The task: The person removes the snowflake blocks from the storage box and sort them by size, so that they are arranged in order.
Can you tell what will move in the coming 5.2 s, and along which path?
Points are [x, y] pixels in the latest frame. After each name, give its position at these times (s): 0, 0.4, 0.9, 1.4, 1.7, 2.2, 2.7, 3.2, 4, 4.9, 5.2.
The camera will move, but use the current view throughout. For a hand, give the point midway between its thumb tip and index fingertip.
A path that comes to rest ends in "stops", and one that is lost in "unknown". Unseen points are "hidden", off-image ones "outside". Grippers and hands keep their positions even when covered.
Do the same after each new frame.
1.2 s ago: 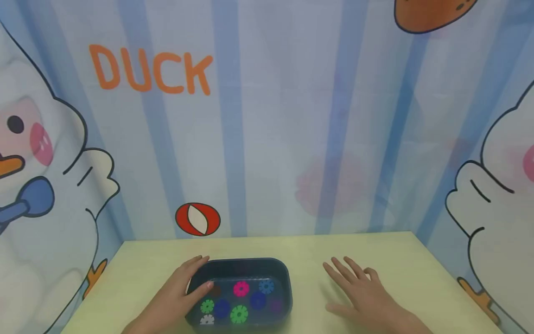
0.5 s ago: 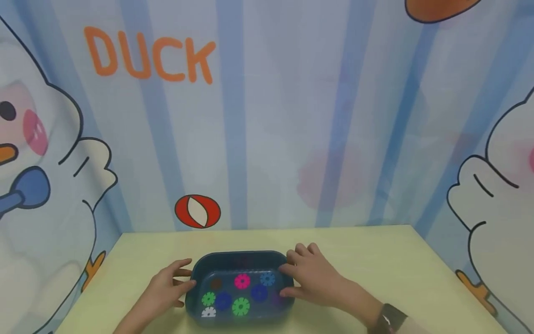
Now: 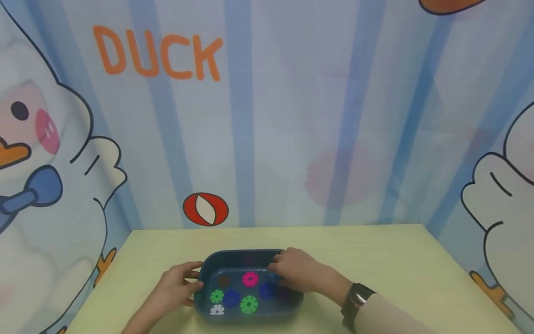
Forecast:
light blue snowflake block: [275, 277] [274, 273] [273, 268] [272, 263] [290, 255] [315, 259] [322, 273] [320, 277] stops
right hand: [275, 269] [272, 270] [272, 263] [272, 256] [284, 249] [307, 250] [314, 261] [313, 267] [302, 257] [269, 260] [267, 271]

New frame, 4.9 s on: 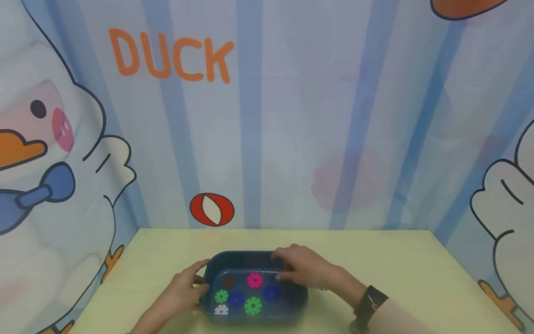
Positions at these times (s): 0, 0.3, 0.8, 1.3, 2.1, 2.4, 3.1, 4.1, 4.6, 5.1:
dark blue snowflake block: [271, 294] [271, 294] [271, 294] [270, 290] [278, 263] [291, 264] [314, 264] [339, 278] [340, 283] [339, 285]
right hand: [274, 261] [271, 273] [267, 281] [268, 281] [275, 258] [285, 256] [307, 256] [332, 267] [333, 273] [330, 267]

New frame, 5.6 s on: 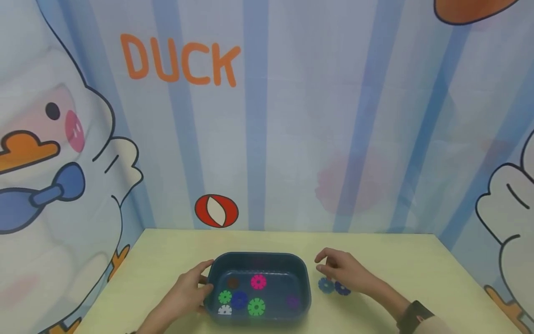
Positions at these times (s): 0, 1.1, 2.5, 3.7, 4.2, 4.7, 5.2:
large green snowflake block: [256, 307] [256, 307] [256, 303] [303, 273] [331, 274] [349, 277] [357, 282]
right hand: [312, 257] [274, 266] [256, 294] [298, 264] [323, 262] [339, 266] [349, 271]

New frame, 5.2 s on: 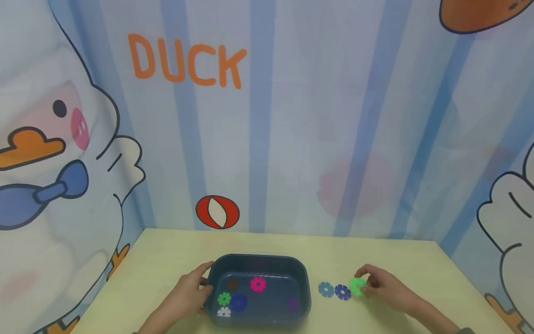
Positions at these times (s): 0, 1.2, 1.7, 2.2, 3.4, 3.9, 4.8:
right hand: [350, 276] [351, 280] [342, 268] [316, 257] [262, 265] [256, 274] [260, 280]

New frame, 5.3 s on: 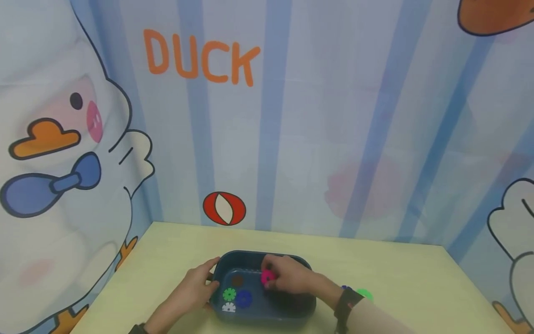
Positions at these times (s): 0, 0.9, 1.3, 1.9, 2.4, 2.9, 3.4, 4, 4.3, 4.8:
pink snowflake block: [269, 277] [291, 266] [310, 265] [333, 270] [351, 275] [365, 283] [377, 289] [383, 294] [382, 295] [380, 299]
right hand: [264, 271] [285, 257] [303, 256] [325, 260] [341, 265] [354, 272] [367, 277] [372, 280] [371, 282] [365, 274]

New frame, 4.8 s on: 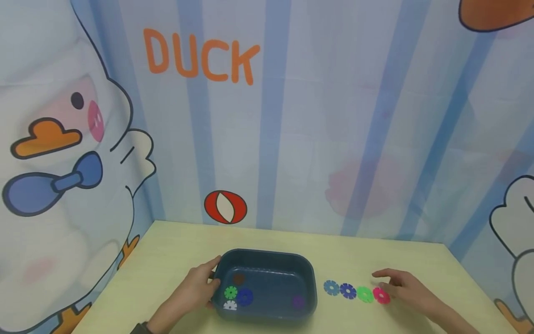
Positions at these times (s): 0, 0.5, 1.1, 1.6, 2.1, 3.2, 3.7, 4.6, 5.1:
dark blue snowflake block: [245, 297] [245, 297] [245, 297] [245, 297] [245, 297] [245, 297] [245, 297] [246, 296] [256, 280]
right hand: [366, 272] [347, 262] [329, 259] [312, 256] [294, 255] [259, 270] [249, 278] [247, 287] [253, 273]

